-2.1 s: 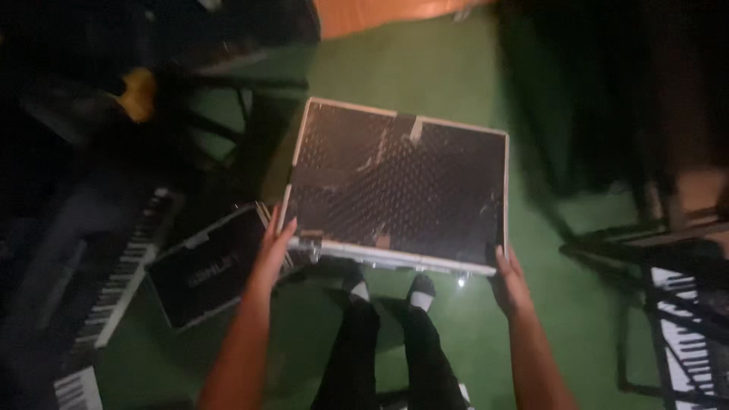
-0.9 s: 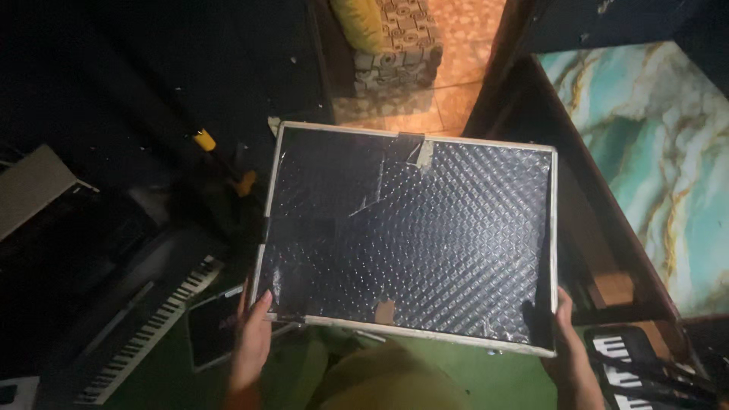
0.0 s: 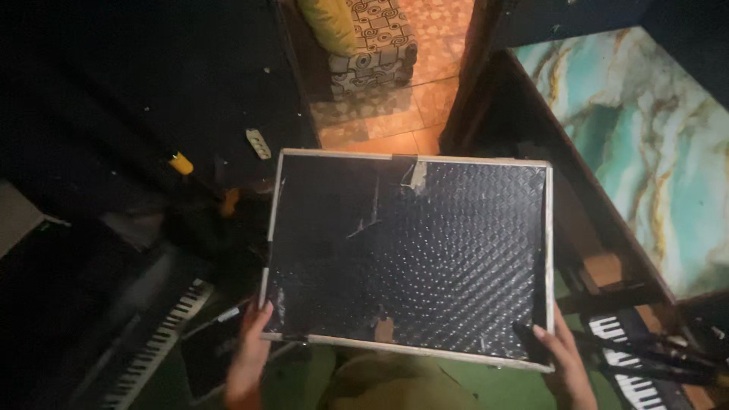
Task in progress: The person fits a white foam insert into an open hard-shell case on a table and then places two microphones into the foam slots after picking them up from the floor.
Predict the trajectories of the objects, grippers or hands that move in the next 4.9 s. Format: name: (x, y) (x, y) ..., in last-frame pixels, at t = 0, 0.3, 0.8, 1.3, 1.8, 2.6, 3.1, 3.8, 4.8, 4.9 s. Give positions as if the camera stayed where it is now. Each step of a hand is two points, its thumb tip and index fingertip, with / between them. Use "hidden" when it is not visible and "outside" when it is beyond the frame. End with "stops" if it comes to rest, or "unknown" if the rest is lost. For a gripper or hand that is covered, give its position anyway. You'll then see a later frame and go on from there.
black hard-shell case with silver trim: (408, 256) (408, 249) (407, 244) (400, 247) (395, 252) (398, 270) (398, 272) (435, 201) (457, 176) (457, 177)
left hand: (267, 302)/(273, 284) (268, 302)/(273, 291) (271, 295)/(272, 273) (267, 300)/(266, 278) (260, 309)/(261, 282) (256, 330)/(258, 299) (254, 329)/(262, 311) (310, 220)/(318, 211) (353, 169)/(358, 166) (354, 170)/(357, 166)
right hand: (539, 330)/(541, 296) (536, 324)/(537, 290) (533, 320)/(536, 287) (530, 322)/(533, 287) (525, 328)/(527, 293) (536, 345)/(537, 311) (535, 353)/(536, 314) (538, 284)/(544, 266) (532, 250)/(538, 241) (531, 252)/(537, 244)

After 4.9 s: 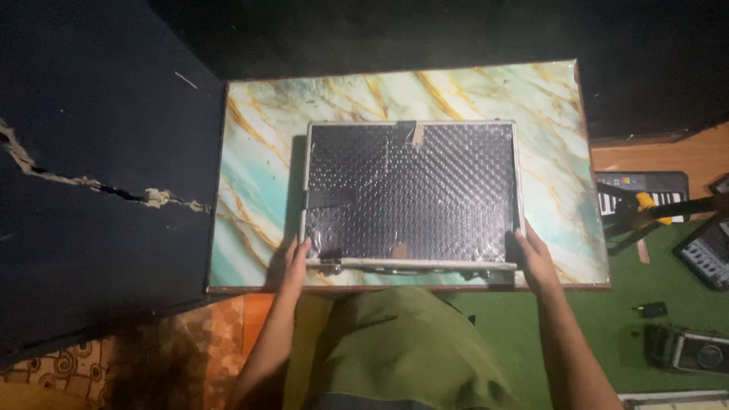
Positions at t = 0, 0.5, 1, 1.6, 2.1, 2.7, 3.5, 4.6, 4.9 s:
left hand: (307, 239)/(307, 230) (311, 244)/(305, 235) (307, 266)/(305, 270) (337, 271)/(333, 269) (335, 269)/(335, 270) (338, 270)/(334, 274) (343, 278)/(338, 281) (315, 253)/(303, 240) (315, 258)/(301, 249)
right hand: (519, 233)/(518, 218) (517, 226)/(517, 216) (545, 250)/(527, 245) (509, 266)/(513, 257) (497, 264)/(525, 255) (498, 265)/(526, 258) (503, 274)/(519, 261) (518, 252)/(524, 235) (520, 249)/(526, 233)

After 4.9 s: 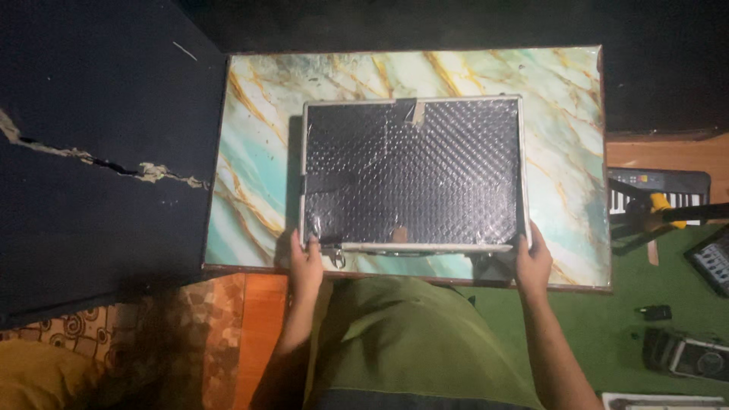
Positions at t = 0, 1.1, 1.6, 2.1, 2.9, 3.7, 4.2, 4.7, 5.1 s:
black hard-shell case with silver trim: (413, 173) (417, 168) (414, 163) (412, 151) (412, 149) (408, 135) (410, 103) (413, 88) (411, 90)
left hand: (312, 238)/(298, 228) (307, 203)/(264, 182) (324, 205)/(246, 118) (282, 108)/(236, 57) (305, 122)/(215, 53) (301, 105)/(240, 21) (277, 11)/outside outside outside
right hand: (521, 237)/(528, 221) (559, 209)/(591, 183) (583, 138)/(612, 108) (583, 88)/(636, 51) (565, 94)/(639, 64) (572, 68)/(645, 32) outside outside outside

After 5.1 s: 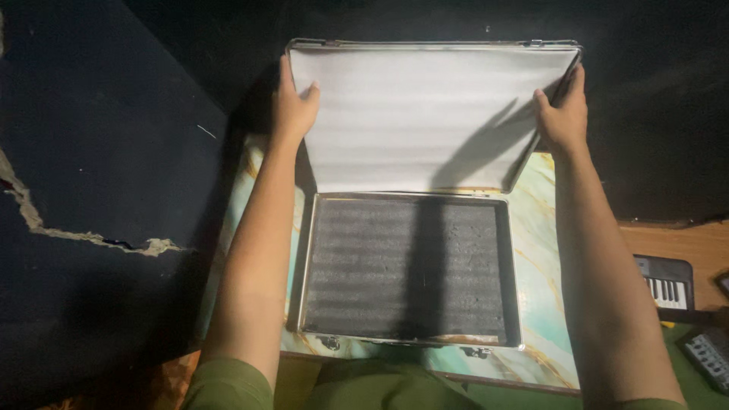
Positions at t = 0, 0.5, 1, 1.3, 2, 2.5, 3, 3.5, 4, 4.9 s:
left hand: (316, 87)/(282, 56) (367, 165)/(360, 121) (351, 158)/(346, 138) (349, 181)/(342, 170) (396, 156)/(403, 136) (366, 97)/(378, 61) (371, 129)/(371, 78) (395, 180)/(381, 149) (385, 304)/(375, 280) (370, 341)/(362, 328)
right hand: (538, 93)/(572, 57) (441, 165)/(445, 126) (457, 169)/(453, 129) (477, 176)/(484, 141) (453, 166)/(453, 152) (487, 109)/(496, 63) (474, 126)/(479, 80) (459, 177)/(470, 155) (451, 303)/(459, 281) (446, 349)/(443, 333)

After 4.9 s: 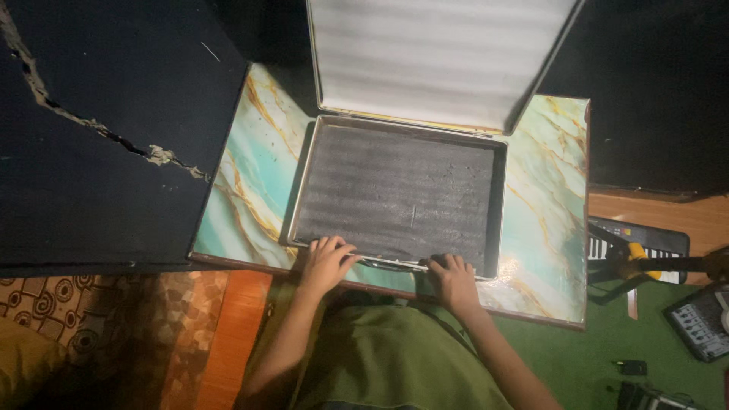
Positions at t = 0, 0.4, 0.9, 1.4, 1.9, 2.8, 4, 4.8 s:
left hand: (359, 259)/(353, 248) (361, 257)/(353, 245) (349, 219)/(352, 194) (397, 200)/(406, 181) (529, 332)/(507, 318) outside outside outside
right hand: (432, 273)/(430, 259) (428, 276)/(434, 257) (445, 258)/(458, 237) (466, 323)/(496, 309) outside outside outside outside

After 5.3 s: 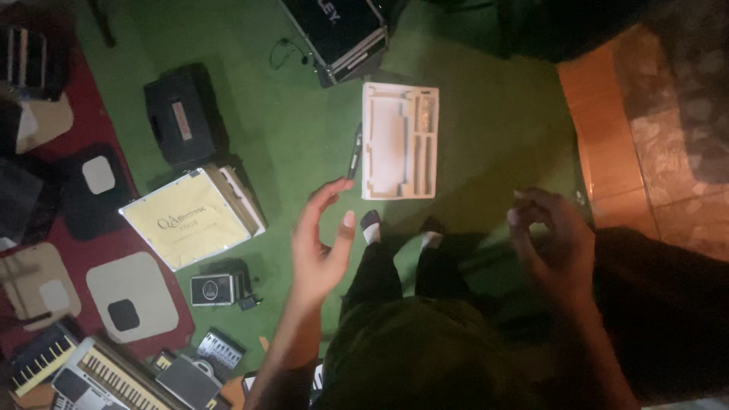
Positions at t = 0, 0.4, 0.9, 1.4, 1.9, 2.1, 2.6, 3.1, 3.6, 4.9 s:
white slotted foam insert: (400, 141) (400, 141) (400, 141) (400, 141) (400, 155) (401, 154) (402, 153) (401, 155) (399, 142) (413, 111)
left hand: (350, 215)/(342, 183) (358, 174)/(354, 148) (374, 158)/(372, 141) (376, 150)/(371, 138) (372, 159)/(363, 141) (374, 163)/(366, 145) (370, 158)/(366, 139) (361, 169)/(355, 152) (344, 163)/(338, 156) (260, 162)/(255, 120)
right hand: (514, 220)/(523, 195) (482, 197)/(493, 166) (455, 180)/(460, 160) (441, 167)/(445, 158) (433, 165)/(445, 160) (427, 166)/(442, 158) (434, 166)/(441, 164) (440, 171)/(445, 167) (449, 166)/(455, 152) (495, 222)/(522, 180)

